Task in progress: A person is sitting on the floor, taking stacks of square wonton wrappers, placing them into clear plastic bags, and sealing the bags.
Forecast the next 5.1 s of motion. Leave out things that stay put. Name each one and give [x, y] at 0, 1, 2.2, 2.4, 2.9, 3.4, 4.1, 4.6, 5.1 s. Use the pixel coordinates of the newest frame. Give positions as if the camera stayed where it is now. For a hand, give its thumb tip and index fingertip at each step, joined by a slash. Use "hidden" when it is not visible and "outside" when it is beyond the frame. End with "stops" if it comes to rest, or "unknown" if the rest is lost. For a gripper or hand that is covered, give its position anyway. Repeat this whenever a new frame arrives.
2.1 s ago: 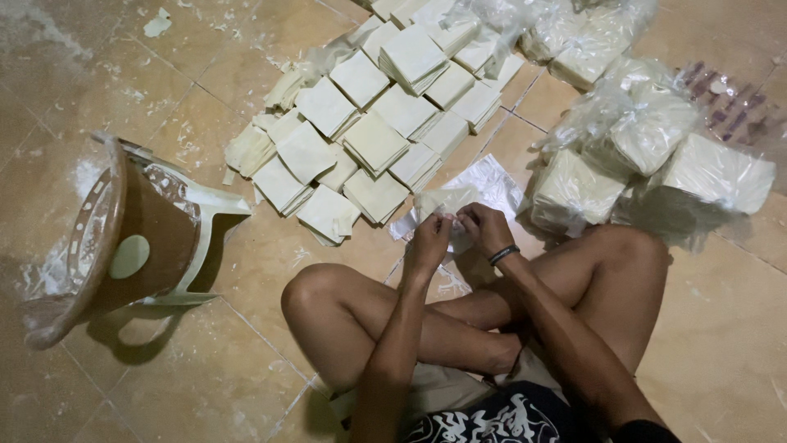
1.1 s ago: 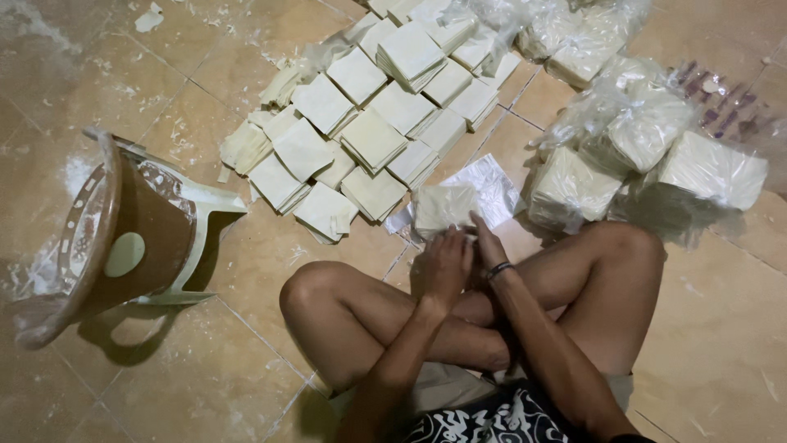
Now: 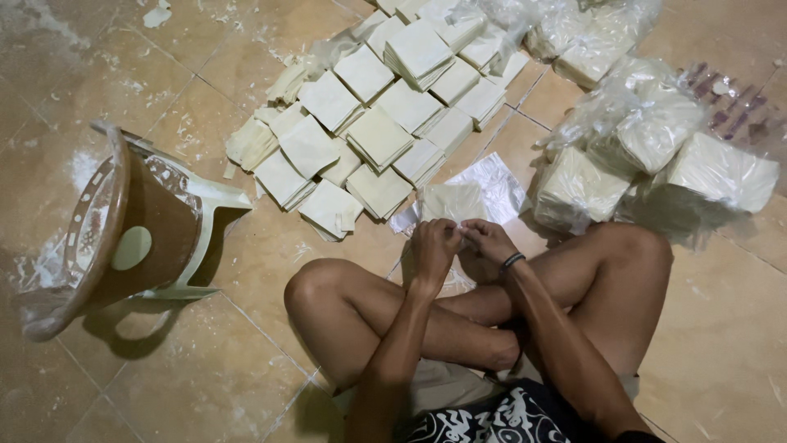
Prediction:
filled clear bag of wonton wrappers: [451, 204] [452, 203] [482, 172] [524, 108] [547, 104] stops
clear plastic bag: hidden hidden hidden [465, 192] [465, 192] [466, 202] [467, 213] [459, 212] [459, 210]
left hand: [460, 238]/[456, 237] [454, 234]/[449, 238] [455, 186]/[440, 184] [468, 227]/[456, 203] [457, 226]/[453, 217] [443, 205]/[441, 209] [440, 206]/[444, 200] [416, 202]/[423, 207] [420, 207]/[423, 204]
right hand: [463, 234]/[460, 231] [476, 231]/[469, 226] [489, 174]/[497, 181] [531, 112]/[534, 129] [533, 126]/[532, 137] [482, 199]/[499, 183] [499, 185]/[500, 189] [476, 192]/[491, 205] [493, 176]/[496, 202]

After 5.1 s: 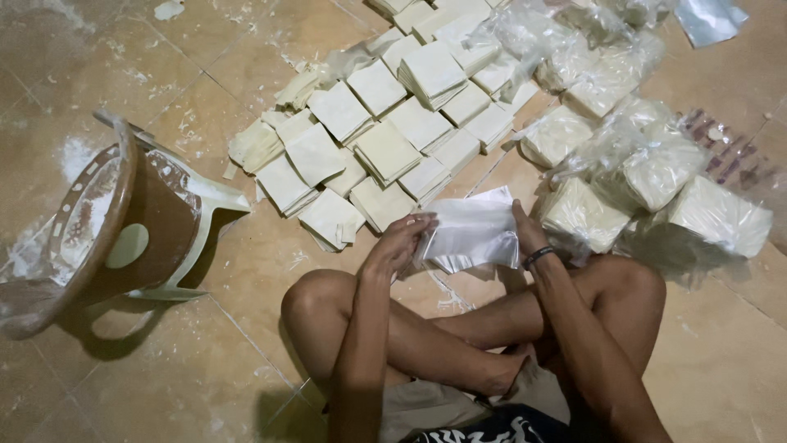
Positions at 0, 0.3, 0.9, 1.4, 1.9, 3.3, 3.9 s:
clear plastic bag: [469, 233] [473, 238] [459, 244] [474, 230] [483, 220] [463, 240] [489, 219]
left hand: [432, 228]/[434, 224] [438, 225]/[444, 226] [465, 224]/[444, 245] [449, 219]/[429, 239] [436, 221]/[437, 222] [474, 228]/[472, 225] [475, 236]/[463, 216]
right hand: [505, 201]/[503, 227] [497, 215]/[501, 226] [451, 242]/[454, 238] [519, 213]/[517, 210] [533, 202]/[536, 204] [483, 227]/[482, 227] [528, 190]/[526, 193]

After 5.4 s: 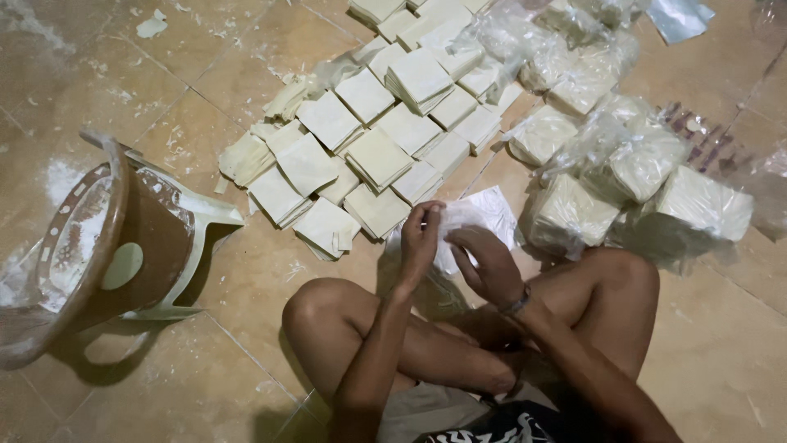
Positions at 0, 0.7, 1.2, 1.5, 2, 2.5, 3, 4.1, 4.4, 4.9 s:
clear plastic bag: [455, 234] [461, 231] [458, 231] [450, 234] [410, 237] [425, 213] [435, 213] [431, 211] [431, 212] [424, 212]
left hand: [438, 214]/[446, 211] [423, 230]/[417, 221] [439, 230]/[442, 218] [436, 216]/[437, 209] [385, 208]/[378, 197] [392, 186]/[392, 184] [406, 187]/[409, 188] [401, 183]/[407, 183] [403, 185]/[407, 184] [389, 187]/[388, 180]
right hand: [452, 251]/[446, 243] [500, 211]/[504, 199] [475, 234]/[473, 230] [465, 251]/[459, 249] [416, 228]/[414, 236] [428, 104]/[429, 113] [422, 106]/[412, 112] [427, 71]/[423, 91] [423, 65]/[417, 85] [422, 72]/[449, 88]

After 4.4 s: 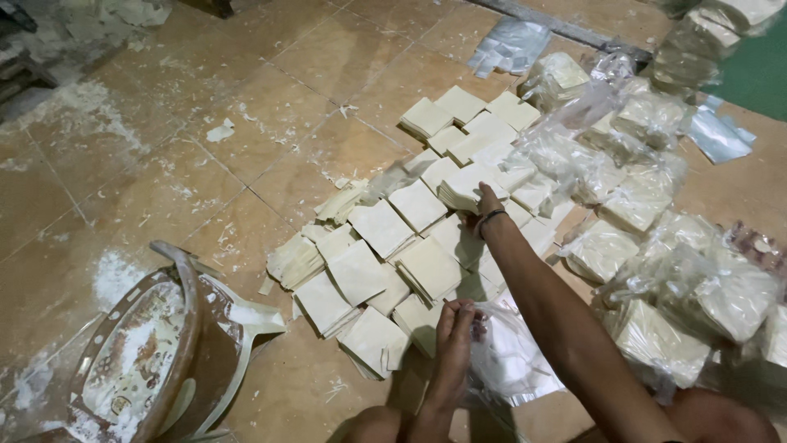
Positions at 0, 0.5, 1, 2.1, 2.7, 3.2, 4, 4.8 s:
clear plastic bag: [504, 348] [497, 347] [506, 384] [504, 394] [505, 384] [495, 377] [495, 407] outside
thick stack of wonton wrappers: [472, 187] [479, 191] [559, 340] [487, 331] [484, 332] [470, 322] [470, 354] [576, 426]
thin stack of wonton wrappers: [508, 223] [508, 223] [508, 223] [504, 223] [499, 213] [490, 210] [469, 349] [577, 421]
left hand: [472, 315]/[475, 313] [457, 317]/[453, 307] [471, 317]/[504, 312] [483, 340]/[475, 321] [480, 338]/[478, 327] [474, 314]/[444, 326] [475, 355]/[450, 349] outside/[565, 410]
right hand: [479, 185]/[473, 203] [482, 194]/[505, 206] [581, 358]/[550, 339] [486, 217]/[505, 215] [508, 209]/[508, 213] [509, 217]/[514, 215] [535, 364]/[544, 356] [592, 397]/[556, 400]

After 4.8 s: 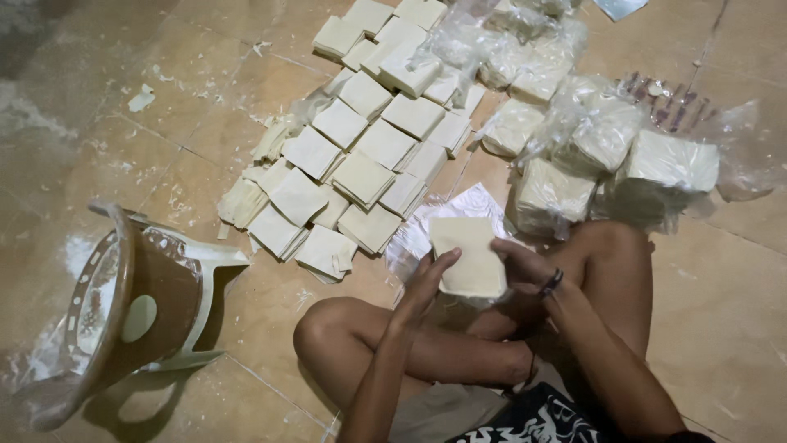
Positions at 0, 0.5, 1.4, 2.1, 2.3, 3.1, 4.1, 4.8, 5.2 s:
clear plastic bag: [461, 289] [476, 295] [467, 249] [479, 243] [482, 254] [480, 307] [484, 273] [493, 259] [466, 272]
thick stack of wonton wrappers: [467, 258] [487, 264] [498, 267] [501, 251] [495, 254] [478, 298] [484, 270] [492, 251] [465, 269]
thin stack of wonton wrappers: [467, 255] [490, 259] [504, 261] [502, 251] [498, 251] [481, 295] [483, 268] [489, 249] [462, 268]
left hand: [471, 250]/[456, 248] [493, 264]/[482, 264] [469, 283]/[487, 259] [466, 277]/[462, 285] [500, 311]/[499, 307] [491, 261]/[475, 261] [537, 291]/[530, 263] [511, 320]/[505, 318] [510, 274]/[506, 262]
right hand: [485, 237]/[465, 252] [478, 274]/[475, 249] [496, 272]/[476, 275] [487, 262]/[499, 244] [495, 263]/[500, 245] [472, 309]/[467, 278] [494, 289]/[497, 285] [485, 286]/[480, 279] [482, 268]/[480, 256]

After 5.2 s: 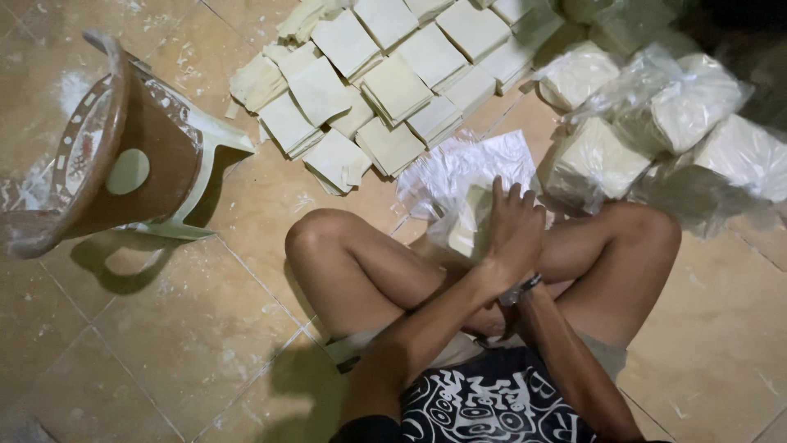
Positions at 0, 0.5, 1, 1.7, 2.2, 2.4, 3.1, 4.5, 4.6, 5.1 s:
clear plastic bag: [486, 221] [518, 212] [515, 194] [497, 183] [503, 182] [507, 181] [500, 180] [486, 184] stops
thick stack of wonton wrappers: [483, 219] [504, 200] [505, 181] [499, 174] [505, 171] [509, 173] [501, 175] [485, 180] stops
thin stack of wonton wrappers: [483, 217] [505, 197] [506, 178] [499, 171] [506, 169] [510, 170] [502, 173] [485, 178] stops
left hand: [537, 236]/[537, 222] [539, 264]/[503, 233] [499, 251]/[493, 254] [471, 235]/[466, 230] [473, 239]/[466, 243] [477, 217]/[483, 218] [504, 194]/[507, 201] [479, 187]/[484, 177] [484, 188]/[488, 176] [498, 193]/[501, 186]
right hand: [502, 222]/[503, 210] [513, 205]/[520, 190] [525, 197]/[498, 191] [504, 228]/[552, 196] [541, 205]/[538, 213] [525, 227]/[543, 231] [499, 210]/[492, 190] [513, 196]/[500, 198] [512, 200]/[500, 199] [494, 210]/[500, 206]

